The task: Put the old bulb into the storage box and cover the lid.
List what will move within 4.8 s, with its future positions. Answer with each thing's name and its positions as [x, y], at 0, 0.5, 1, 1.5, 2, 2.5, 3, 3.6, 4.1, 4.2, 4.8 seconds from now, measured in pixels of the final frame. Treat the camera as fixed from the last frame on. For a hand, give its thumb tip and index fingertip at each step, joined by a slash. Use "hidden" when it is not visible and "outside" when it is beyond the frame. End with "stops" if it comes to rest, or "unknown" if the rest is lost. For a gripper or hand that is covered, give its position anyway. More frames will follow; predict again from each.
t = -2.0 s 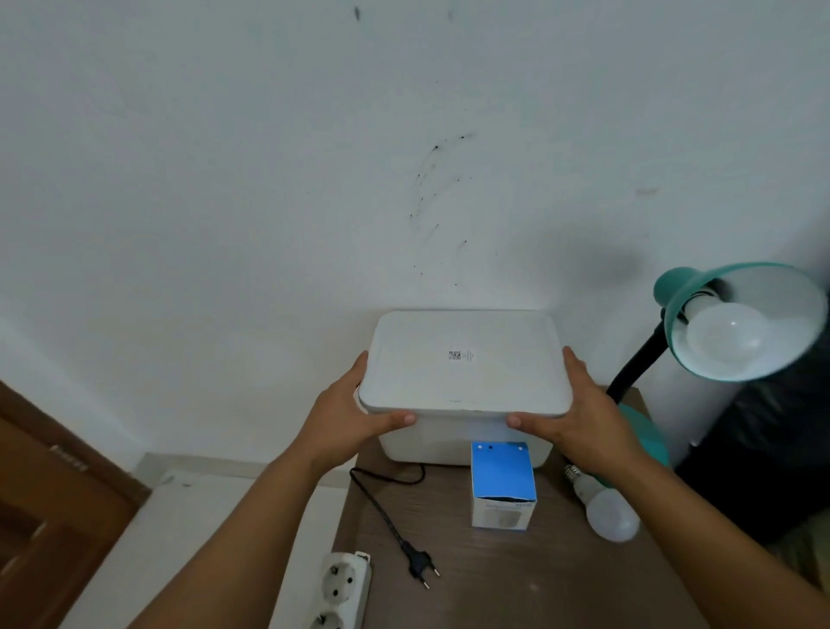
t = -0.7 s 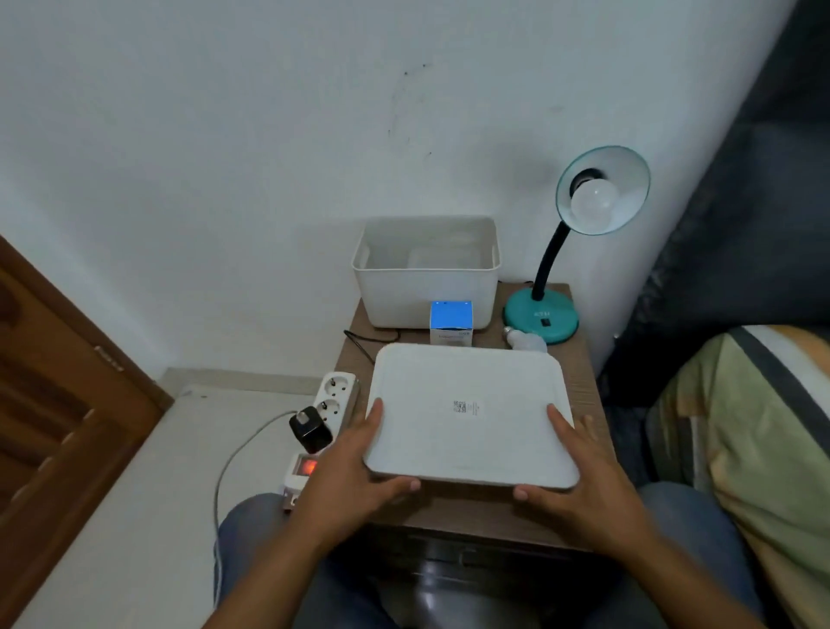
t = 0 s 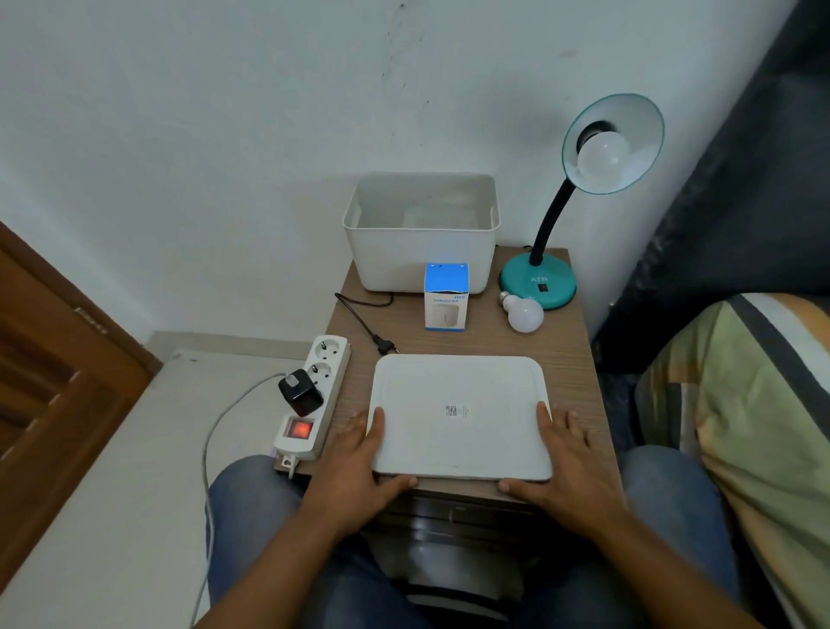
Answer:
small white light bulb: [523, 313] [523, 313] [523, 313] [523, 313] [521, 305] [504, 210] [469, 208] [470, 215] stops
left hand: [415, 470]/[373, 395] [416, 468]/[374, 397] [421, 414]/[380, 357] [393, 246]/[341, 211] [391, 223]/[345, 205] [388, 224]/[343, 204] [389, 225]/[342, 204] [388, 224]/[345, 201] [407, 377]/[383, 331] [414, 416]/[382, 362] [419, 467]/[371, 392]
right hand: [499, 472]/[548, 393] [499, 474]/[545, 396] [512, 398]/[533, 362] [510, 323]/[533, 290] [507, 316]/[525, 291] [494, 231]/[513, 196] [461, 215]/[474, 195] [471, 207]/[488, 181] [506, 376]/[522, 335] [506, 413]/[525, 363] [506, 476]/[535, 395]

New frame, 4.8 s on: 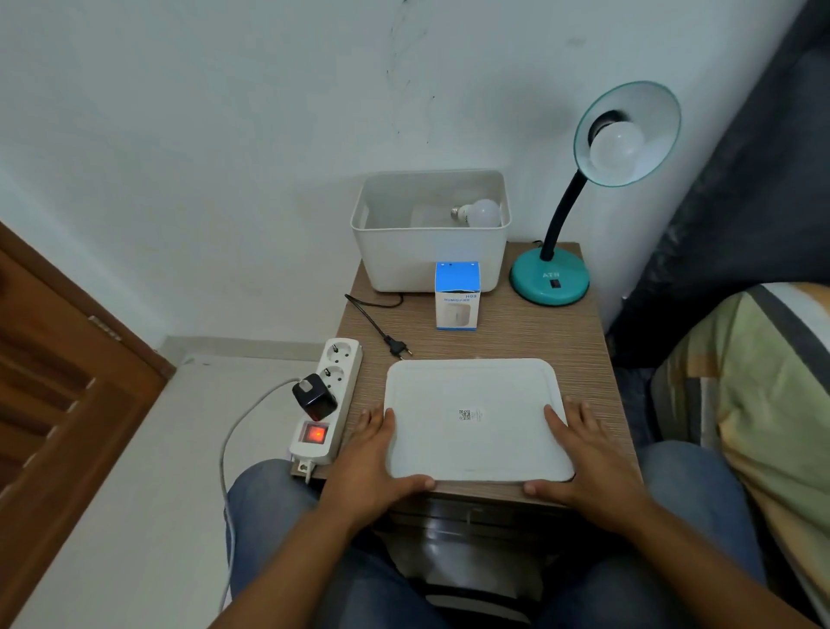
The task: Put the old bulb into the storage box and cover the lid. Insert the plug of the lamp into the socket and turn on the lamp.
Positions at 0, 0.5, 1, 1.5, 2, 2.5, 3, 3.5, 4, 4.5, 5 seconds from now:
white storage box lid: [476, 418] [483, 364] [450, 235] [432, 197] stops
black lamp plug with cord: [397, 346] [397, 346] [397, 346] [397, 346] [397, 346] [397, 346] [397, 346] [397, 346] [387, 345] [342, 330] [339, 344]
left hand: [435, 470]/[384, 396] [435, 425]/[375, 343] [407, 283]/[357, 217] [392, 229]/[356, 186] [392, 230]/[358, 193] [366, 246]/[328, 211] [346, 342]/[325, 310] [338, 363]/[333, 334] stops
right hand: [524, 479]/[551, 395] [539, 437]/[573, 342] [494, 287]/[527, 213] [465, 232]/[495, 181] [464, 229]/[496, 187] [461, 232]/[490, 176] [402, 293]/[398, 269] [382, 343]/[388, 341] [378, 344]/[380, 336] [345, 332]/[343, 323] [344, 347]/[337, 341]

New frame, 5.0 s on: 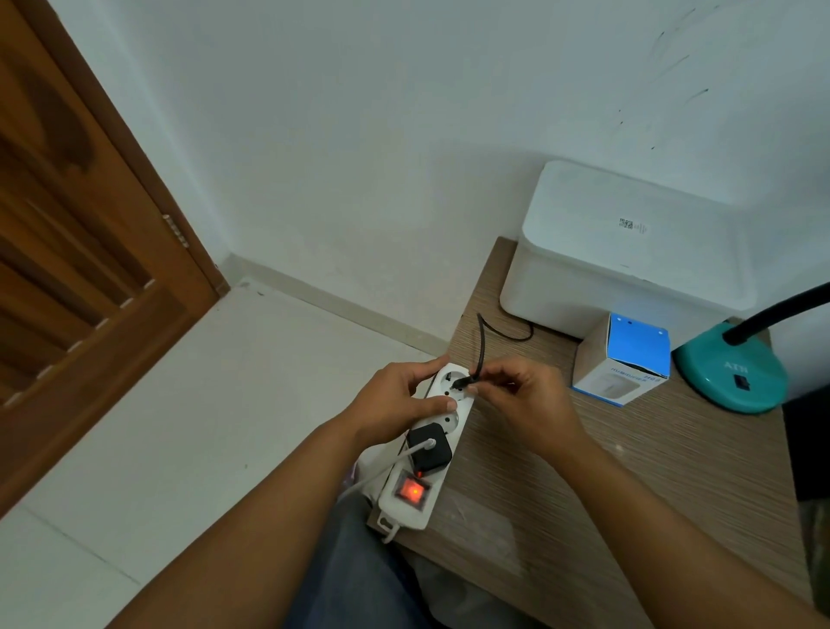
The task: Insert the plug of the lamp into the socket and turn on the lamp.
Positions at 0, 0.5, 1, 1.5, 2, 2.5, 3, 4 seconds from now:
left hand: [453, 403]/[454, 359] [454, 401]/[450, 356] [454, 402]/[450, 355] [454, 373]/[440, 329] [600, 403]/[589, 335] [715, 479]/[696, 413] [714, 450]/[711, 390] [722, 443]/[695, 380]
right hand: [470, 387]/[467, 380] [464, 385]/[458, 380] [457, 386]/[453, 380] [488, 385]/[483, 353] [648, 449]/[652, 396] [781, 535]/[785, 489] [743, 465]/[763, 424] [725, 427]/[766, 381]

